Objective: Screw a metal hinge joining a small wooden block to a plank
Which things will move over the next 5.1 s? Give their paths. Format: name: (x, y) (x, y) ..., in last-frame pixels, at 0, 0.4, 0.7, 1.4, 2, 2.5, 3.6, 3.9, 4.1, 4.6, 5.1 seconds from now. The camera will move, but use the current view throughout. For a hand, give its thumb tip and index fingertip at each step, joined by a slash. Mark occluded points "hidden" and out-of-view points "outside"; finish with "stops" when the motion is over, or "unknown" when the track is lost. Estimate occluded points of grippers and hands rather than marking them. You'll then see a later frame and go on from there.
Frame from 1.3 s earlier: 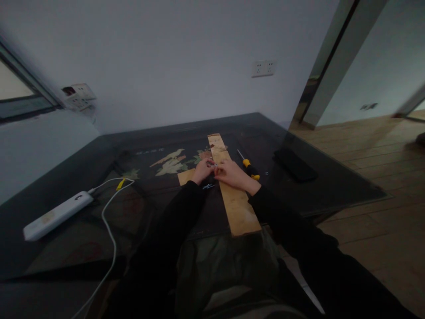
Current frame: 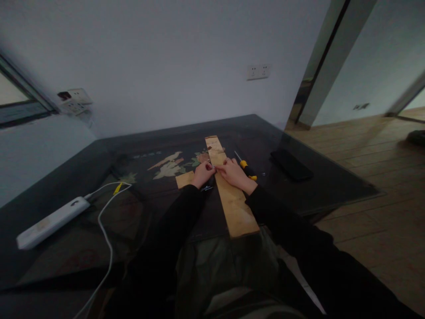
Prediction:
small silver screw: hidden hidden hidden hidden (215, 183) (213, 156) (215, 163) stops
left hand: (214, 170)/(211, 170) (215, 170)/(213, 170) (213, 169)/(212, 168) (212, 190)/(213, 187) (216, 183)/(215, 184) (215, 156)/(214, 155) (216, 165)/(218, 163) (215, 166)/(218, 163) (215, 166)/(217, 163) (216, 166)/(215, 165) (216, 164)/(214, 165)
right hand: (219, 170)/(215, 168) (221, 171)/(216, 169) (221, 171)/(216, 169) (221, 171)/(216, 168) (221, 171)/(216, 168) (223, 171)/(218, 169) (222, 171)/(217, 169) (222, 171)/(218, 168) (222, 171)/(217, 168) (221, 171)/(216, 167) (242, 168)/(243, 160)

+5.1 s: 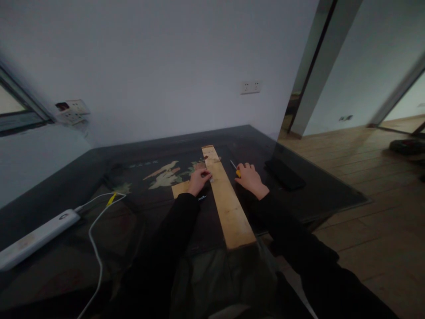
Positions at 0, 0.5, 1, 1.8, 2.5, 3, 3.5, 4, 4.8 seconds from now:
yellow and black screwdriver: (239, 174) (239, 175) (228, 147) (236, 158) (232, 158) (209, 152) (202, 153) stops
right hand: (237, 178)/(238, 170) (239, 180)/(239, 170) (232, 150)/(236, 146) (241, 149)/(248, 144) (236, 150)/(243, 143) (208, 147)/(203, 136) (193, 151)/(198, 143) (192, 147)/(196, 141) (192, 144)/(197, 137)

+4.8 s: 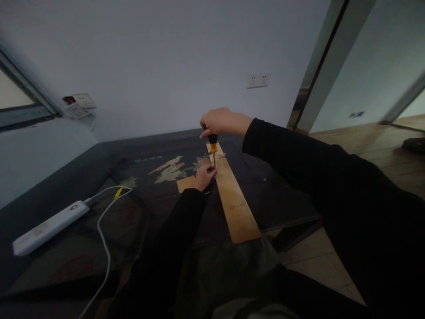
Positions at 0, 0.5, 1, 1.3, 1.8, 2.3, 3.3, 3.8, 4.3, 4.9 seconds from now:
yellow and black screwdriver: (213, 146) (214, 146) (214, 147) (212, 146) (214, 146) (215, 146) (228, 143) (234, 142) (237, 140) (232, 140)
long wooden plank: (230, 189) (230, 189) (230, 189) (230, 189) (230, 189) (230, 189) hidden hidden (238, 188) (237, 189)
small silver screw: (215, 171) (216, 171) (216, 172) (215, 171) (215, 171) (216, 171) (229, 168) (234, 167) (236, 165) (228, 168)
right hand: (202, 136)/(206, 130) (209, 134)/(206, 131) (201, 130)/(205, 127) (209, 136)/(205, 134) (206, 137)/(206, 132) (202, 133)/(208, 127) (225, 132)/(220, 132) (231, 132)/(226, 131) (236, 127)/(231, 126) (232, 126)/(228, 126)

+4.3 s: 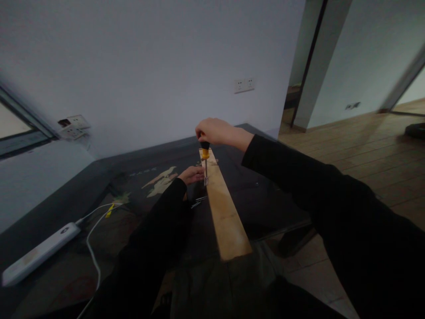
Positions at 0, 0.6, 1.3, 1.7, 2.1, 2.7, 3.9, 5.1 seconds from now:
yellow and black screwdriver: (205, 152) (201, 153) (199, 157) (198, 157) (194, 158) stops
small silver screw: (207, 178) (200, 181) (197, 183) (196, 183) (194, 185) stops
left hand: (207, 170)/(206, 167) (203, 185)/(205, 172) (204, 187)/(205, 179) (204, 188)/(204, 179) (203, 189)/(203, 179) stops
right hand: (201, 141)/(198, 139) (198, 140)/(196, 139) (189, 144)/(195, 143) (186, 140)/(195, 137) (186, 147)/(189, 143) (186, 145)/(190, 142) (184, 140)/(191, 138) (181, 138)/(193, 136)

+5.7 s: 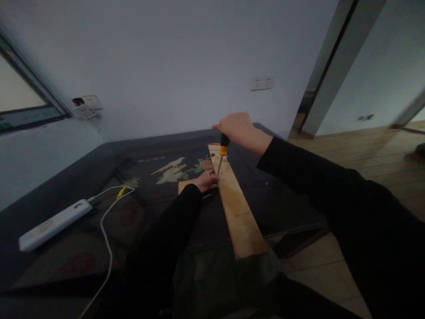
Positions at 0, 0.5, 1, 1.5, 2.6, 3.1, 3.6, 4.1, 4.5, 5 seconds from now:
right hand: (214, 127)/(223, 128) (216, 131)/(222, 130) (218, 128)/(221, 129) (217, 134)/(222, 133) (222, 138)/(223, 137) (223, 141)/(221, 142) (225, 143)/(221, 139) (224, 143)/(221, 136) (216, 132)/(226, 133) (219, 133)/(227, 134)

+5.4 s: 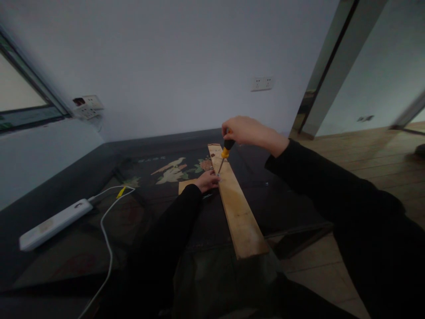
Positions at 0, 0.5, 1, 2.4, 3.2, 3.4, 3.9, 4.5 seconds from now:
yellow and black screwdriver: (226, 152) (225, 152) (228, 150) (230, 141) (255, 152) (251, 155) (249, 161) (247, 163)
left hand: (222, 181)/(222, 172) (223, 180)/(222, 172) (223, 178)/(223, 172) (222, 177)/(223, 172) (219, 170)/(218, 165) (220, 169)/(221, 165) (210, 188)/(212, 188) (207, 199)/(204, 200)
right hand: (225, 138)/(224, 137) (227, 142)/(222, 139) (227, 138)/(225, 136) (227, 133)/(226, 123) (265, 145)/(269, 146) (261, 151)/(267, 154) (257, 157)/(261, 158) (255, 158)/(259, 159)

